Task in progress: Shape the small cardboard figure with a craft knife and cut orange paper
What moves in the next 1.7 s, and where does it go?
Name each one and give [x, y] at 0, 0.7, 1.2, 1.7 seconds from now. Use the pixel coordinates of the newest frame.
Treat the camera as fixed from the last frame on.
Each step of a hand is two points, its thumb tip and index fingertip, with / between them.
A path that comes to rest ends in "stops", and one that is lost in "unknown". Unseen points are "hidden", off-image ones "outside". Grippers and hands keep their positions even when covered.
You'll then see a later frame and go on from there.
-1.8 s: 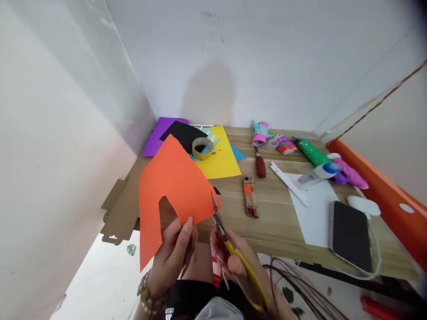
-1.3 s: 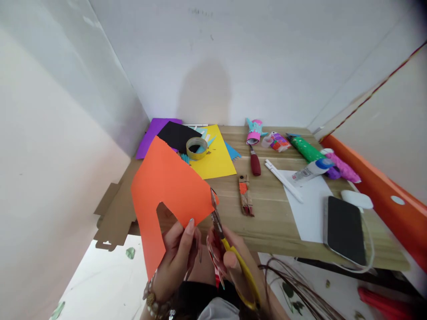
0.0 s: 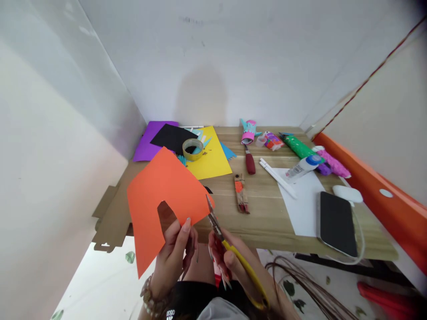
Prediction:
orange paper sheet: [163, 190] [166, 189] [177, 182] [185, 179]
scissors with yellow and red handles: [225, 244] [228, 245] [237, 244] [241, 245]
left hand: [188, 220]/[191, 247] [185, 220]/[189, 247] [183, 218]/[184, 243] [180, 216]/[182, 244]
right hand: [225, 255]/[211, 249] [231, 260]/[216, 252] [252, 279]/[226, 255] [253, 286]/[236, 255]

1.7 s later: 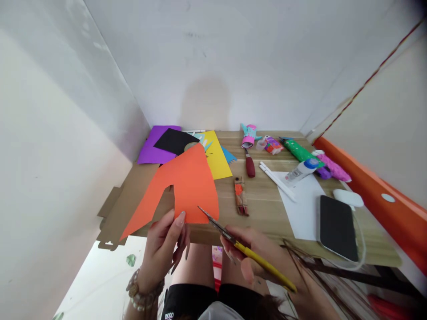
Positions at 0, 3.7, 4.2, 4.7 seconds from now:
orange paper sheet: [185, 180] [179, 184] [174, 179] [188, 183]
left hand: [180, 215]/[181, 242] [189, 221]/[196, 243] [179, 209]/[186, 231] [190, 217]/[196, 240]

